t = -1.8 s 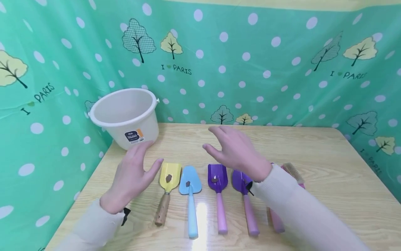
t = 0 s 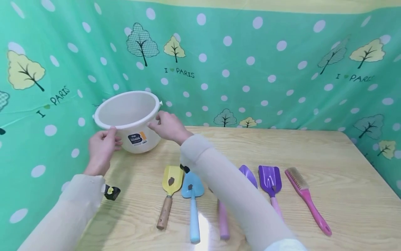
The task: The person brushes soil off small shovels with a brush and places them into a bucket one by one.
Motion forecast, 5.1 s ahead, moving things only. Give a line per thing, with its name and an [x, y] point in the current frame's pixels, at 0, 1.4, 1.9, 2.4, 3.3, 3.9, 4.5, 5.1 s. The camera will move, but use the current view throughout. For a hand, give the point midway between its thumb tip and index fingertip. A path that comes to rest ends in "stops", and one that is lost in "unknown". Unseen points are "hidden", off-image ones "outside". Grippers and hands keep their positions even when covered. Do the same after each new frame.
white plastic bucket: [130, 121] [130, 122] [132, 123] [137, 124] [149, 126] [157, 126] [164, 127] [170, 126]
left hand: [111, 129] [107, 127] [109, 129] [115, 130] [129, 132] [137, 132] [144, 133] [151, 133]
right hand: [148, 120] [145, 118] [147, 120] [153, 121] [166, 124] [174, 125] [181, 125] [189, 126]

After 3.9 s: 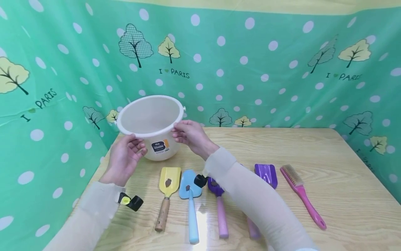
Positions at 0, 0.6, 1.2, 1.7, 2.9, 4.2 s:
white plastic bucket: [153, 127] [159, 128] [166, 127] [173, 127] [187, 128] [206, 129]
left hand: [132, 134] [139, 134] [147, 135] [154, 135] [170, 135] [190, 136]
right hand: [170, 125] [177, 126] [185, 126] [192, 127] [208, 130] [229, 132]

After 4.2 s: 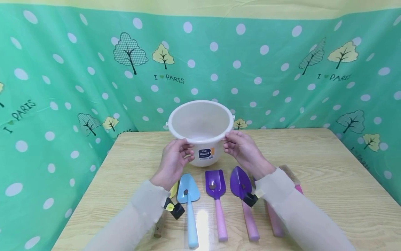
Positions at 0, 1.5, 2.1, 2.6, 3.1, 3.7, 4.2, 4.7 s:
white plastic bucket: [201, 132] [211, 132] stops
left hand: [186, 140] [190, 142] [180, 148] [171, 156] [161, 166] [154, 177] [156, 188] [157, 201]
right hand: [224, 135] [238, 135] [250, 143] [260, 149] [272, 157] [289, 166] [299, 176] [299, 189]

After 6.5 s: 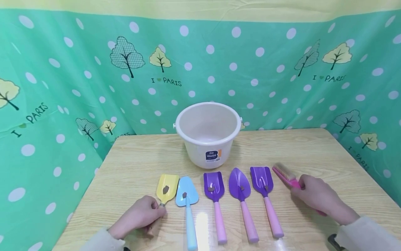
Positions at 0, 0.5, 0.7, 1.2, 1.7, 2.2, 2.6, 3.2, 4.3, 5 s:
yellow shovel with wooden handle: [162, 202] [162, 198] [162, 197] [162, 194] [159, 189] [158, 183] [162, 179] [164, 176] [162, 177] [161, 179]
pink hand brush: [296, 186] [296, 183] [295, 182] [292, 177] [288, 174] [273, 174] [255, 177] [224, 174] [198, 177] [190, 178]
left hand: [157, 216] [156, 209] [155, 207] [155, 202] [153, 196] [151, 189] [154, 186] [156, 182] [153, 185] [152, 187]
right hand: [296, 194] [294, 189] [293, 188] [293, 182] [288, 179] [278, 181] [260, 184] [229, 181] [198, 183] [189, 184]

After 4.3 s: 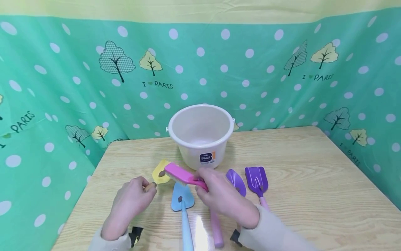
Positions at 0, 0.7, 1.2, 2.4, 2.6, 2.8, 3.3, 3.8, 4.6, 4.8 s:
pink hand brush: [192, 180] [183, 181] [180, 182] [179, 180] [181, 179] [183, 177] [185, 174] [175, 184] [185, 177] [188, 175]
right hand: [192, 186] [183, 187] [179, 187] [178, 187] [179, 185] [180, 182] [181, 179] [174, 191] [183, 183] [185, 181]

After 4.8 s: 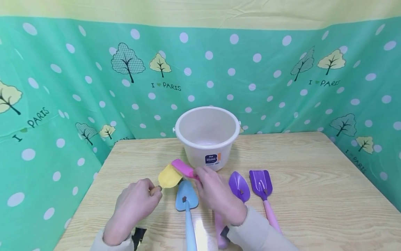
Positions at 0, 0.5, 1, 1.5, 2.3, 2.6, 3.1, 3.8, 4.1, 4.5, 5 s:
yellow shovel with wooden handle: [161, 186] [156, 181] [155, 180] [156, 180] [158, 181] [158, 180] [159, 181] stops
pink hand brush: [194, 175] [192, 173] [190, 173] [191, 173] [189, 173] [188, 173] [182, 176] [186, 178] [189, 176] [194, 175] [184, 175]
left hand: [153, 193] [150, 190] [148, 188] [150, 187] [150, 187] [152, 184] [152, 186] [154, 187] stops
right hand: [191, 181] [189, 180] [189, 180] [190, 179] [188, 179] [187, 179] [182, 183] [183, 185] [186, 184] [190, 182] [182, 182]

